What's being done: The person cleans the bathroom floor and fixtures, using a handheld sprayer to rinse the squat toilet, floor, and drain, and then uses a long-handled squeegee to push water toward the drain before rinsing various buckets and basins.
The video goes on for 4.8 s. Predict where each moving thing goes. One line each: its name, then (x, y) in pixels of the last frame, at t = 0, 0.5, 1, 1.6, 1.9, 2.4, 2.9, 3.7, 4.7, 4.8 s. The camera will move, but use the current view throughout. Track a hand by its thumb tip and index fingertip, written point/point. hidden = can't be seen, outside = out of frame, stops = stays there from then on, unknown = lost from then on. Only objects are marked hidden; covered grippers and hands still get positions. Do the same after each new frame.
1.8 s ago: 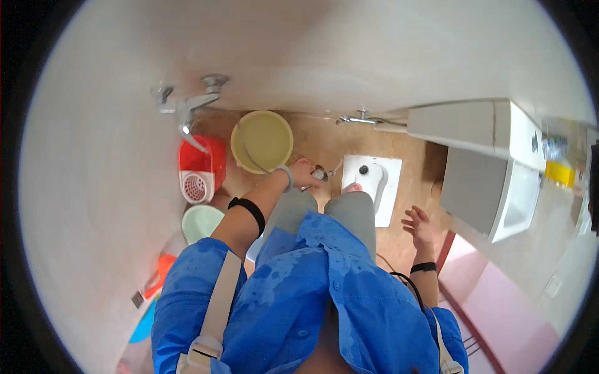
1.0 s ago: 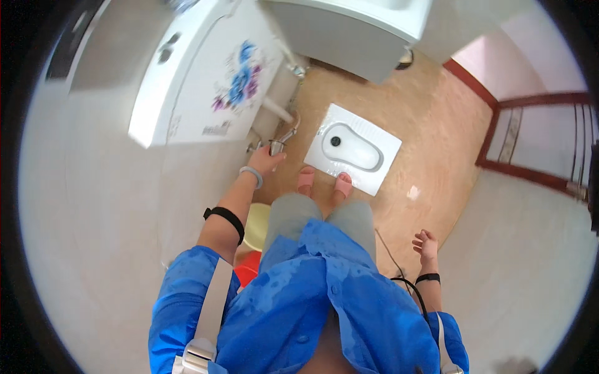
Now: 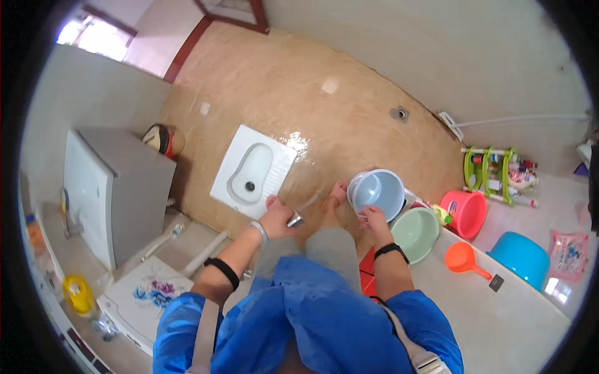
metal shower hose with sprayer tip: (304, 206) (368, 159) (343, 117) (300, 152) (306, 163) (310, 154) (309, 155) (310, 155) (315, 147) (315, 147)
cylindrical metal drain insert: (294, 221) (372, 163) (372, 119) (404, 112) (400, 114) (399, 113) (399, 113) (399, 113) hidden hidden
left hand: (296, 229)/(289, 218) (371, 171)/(366, 159) (337, 130)/(333, 126) (303, 160)/(301, 161) (309, 170)/(306, 171) (313, 162)/(311, 162) (312, 162)/(310, 162) (312, 162)/(310, 162) (318, 153)/(317, 154) (318, 153)/(317, 154)
right hand: (364, 203)/(362, 204) (391, 151)/(388, 152) (376, 112)/(377, 113) (403, 113)/(409, 111) (397, 119)/(404, 112) (395, 118)/(397, 114) (389, 116)/(394, 109) (387, 118)/(397, 119) (396, 117)/(402, 113) (396, 118)/(403, 114)

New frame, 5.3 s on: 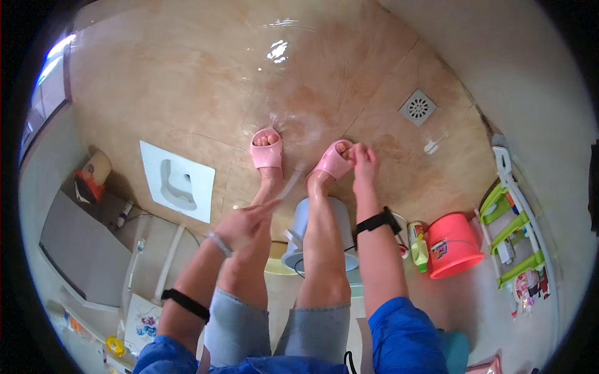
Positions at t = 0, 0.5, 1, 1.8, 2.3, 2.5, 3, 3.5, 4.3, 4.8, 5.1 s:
metal shower hose with sprayer tip: (285, 190) (292, 223) (237, 311) (167, 337) (134, 305) (120, 301) (128, 294) (122, 289) (120, 282) (127, 276) (149, 305)
left hand: (263, 221)/(277, 197) (275, 246)/(284, 225) (217, 309)/(229, 301) (197, 332)/(195, 323) (259, 355)/(262, 346) (283, 355)/(288, 346) outside/(288, 366) outside/(270, 371) unknown
right hand: (358, 140)/(355, 146) (305, 209)/(296, 196) (225, 297)/(216, 288) (145, 339)/(148, 338) (103, 300)/(105, 298) (99, 303)/(102, 303) (110, 299)/(110, 296) (106, 299)/(106, 296) (101, 286)/(100, 283) (105, 279)/(103, 274) (135, 305)/(139, 304)

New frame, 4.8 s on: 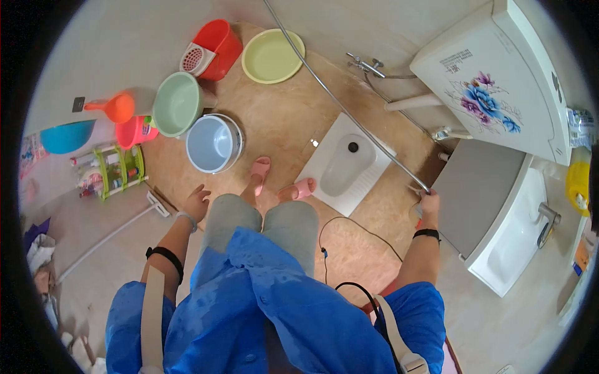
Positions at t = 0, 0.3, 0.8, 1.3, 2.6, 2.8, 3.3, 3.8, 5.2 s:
metal shower hose with sprayer tip: (398, 163) (375, 143) (363, 157) (381, 179) (392, 176) (390, 179) (359, 182) (322, 165) (276, 200)
left hand: (206, 198)/(209, 190) (210, 199)/(213, 192) (251, 196)/(256, 191) (249, 198)/(254, 194) (251, 194)/(255, 190) (252, 194)/(256, 190) (250, 193)/(255, 189) (251, 192)/(255, 188) (275, 165)/(277, 167)
right hand: (423, 187)/(424, 188) (398, 154)/(395, 148) (379, 169)/(381, 167) (396, 192)/(400, 193) (400, 197)/(404, 200) (397, 199)/(402, 201) (370, 196)/(374, 198) (328, 169)/(330, 169) (271, 196)/(267, 192)

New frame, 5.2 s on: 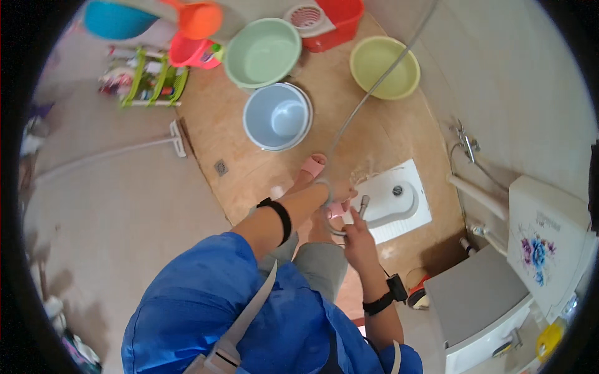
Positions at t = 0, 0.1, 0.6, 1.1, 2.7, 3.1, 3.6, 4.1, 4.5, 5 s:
metal shower hose with sprayer tip: (337, 231) (330, 220) (321, 205) (237, 198) (235, 182) (231, 198) (244, 194) (296, 228) (334, 238) (344, 255)
white long-handled squeegee: (103, 155) (103, 155) (103, 155) (103, 155) (182, 115) (224, 181) (233, 274) (287, 319) (293, 333) (346, 332)
left hand: (346, 190)/(345, 191) (333, 199)/(330, 202) (275, 223)/(281, 219) (242, 212)/(243, 212) (237, 191)/(242, 190) (229, 203)/(234, 203) (248, 221)/(248, 218) (290, 224)/(291, 218) (331, 234)/(329, 227) (342, 254)/(339, 247)
right hand: (342, 231)/(340, 226) (346, 223)/(344, 217) (340, 169)/(333, 174) (120, 149)/(122, 141) (136, 153)/(140, 142) (177, 191)/(183, 180) (195, 330)/(202, 313) outside/(254, 367) (304, 357)/(309, 352) (384, 340)/(382, 341)

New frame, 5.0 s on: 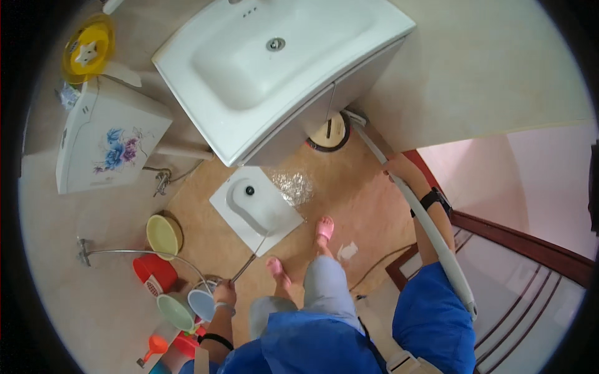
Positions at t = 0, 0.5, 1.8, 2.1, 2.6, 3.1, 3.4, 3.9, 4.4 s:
metal shower hose with sprayer tip: (241, 270) (236, 272) (210, 278) (206, 283) (213, 288) (242, 281) (235, 283) (210, 278) (210, 296)
white long-handled squeegee: (412, 201) (410, 252) (334, 326) (347, 291) (344, 314) (363, 348) (294, 365) (249, 369) (255, 373)
left hand: (232, 278)/(231, 279) (229, 278)/(229, 278) (205, 283)/(204, 281) (200, 288)/(199, 286) (207, 291)/(206, 289) (232, 281)/(231, 277) (226, 284)/(225, 280) (202, 280)/(201, 275) (200, 298)/(198, 292)
right hand: (385, 164)/(388, 166) (392, 245)/(394, 250) (313, 320)/(312, 316) (294, 281)/(299, 268) (306, 315)/(305, 305) (364, 344)/(366, 338) (299, 365)/(301, 360) outside/(258, 371) outside

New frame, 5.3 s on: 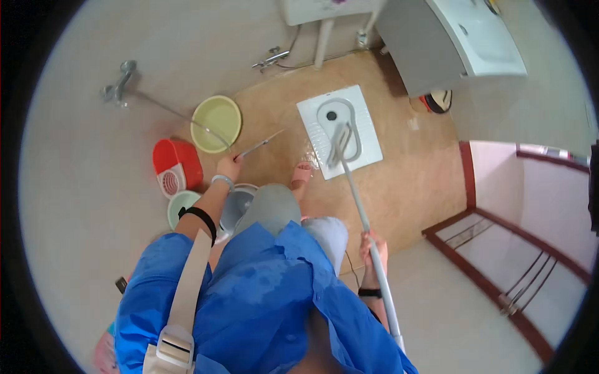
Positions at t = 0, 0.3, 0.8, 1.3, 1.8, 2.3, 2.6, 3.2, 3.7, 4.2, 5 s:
metal shower hose with sprayer tip: (250, 151) (250, 161) (255, 213) (267, 234) (261, 245) (243, 222) (236, 218) (185, 218) (175, 219) (176, 181) (158, 115)
white long-handled squeegee: (370, 240) (415, 124) (350, 96) (307, 129) (269, 125) (285, 112) (342, 101) (189, 127) (199, 141) (260, 79) (303, 60)
left hand: (241, 156)/(239, 155) (241, 171)/(240, 170) (253, 222)/(252, 220) (272, 246)/(270, 244) (266, 250)/(262, 248) (250, 231)/(243, 226) (240, 226)/(236, 223) (190, 226)/(183, 221) (184, 211)/(181, 208) (182, 190)/(181, 184) (154, 124)/(156, 119)
right hand: (374, 234)/(371, 238) (396, 107)/(393, 102) (333, 105)/(322, 98) (294, 151)/(283, 146) (261, 149)/(250, 146) (283, 122)/(266, 125) (336, 108)/(324, 106) (185, 156)/(185, 152) (195, 160)/(199, 154) (253, 89)/(251, 86) (289, 63)/(290, 65)

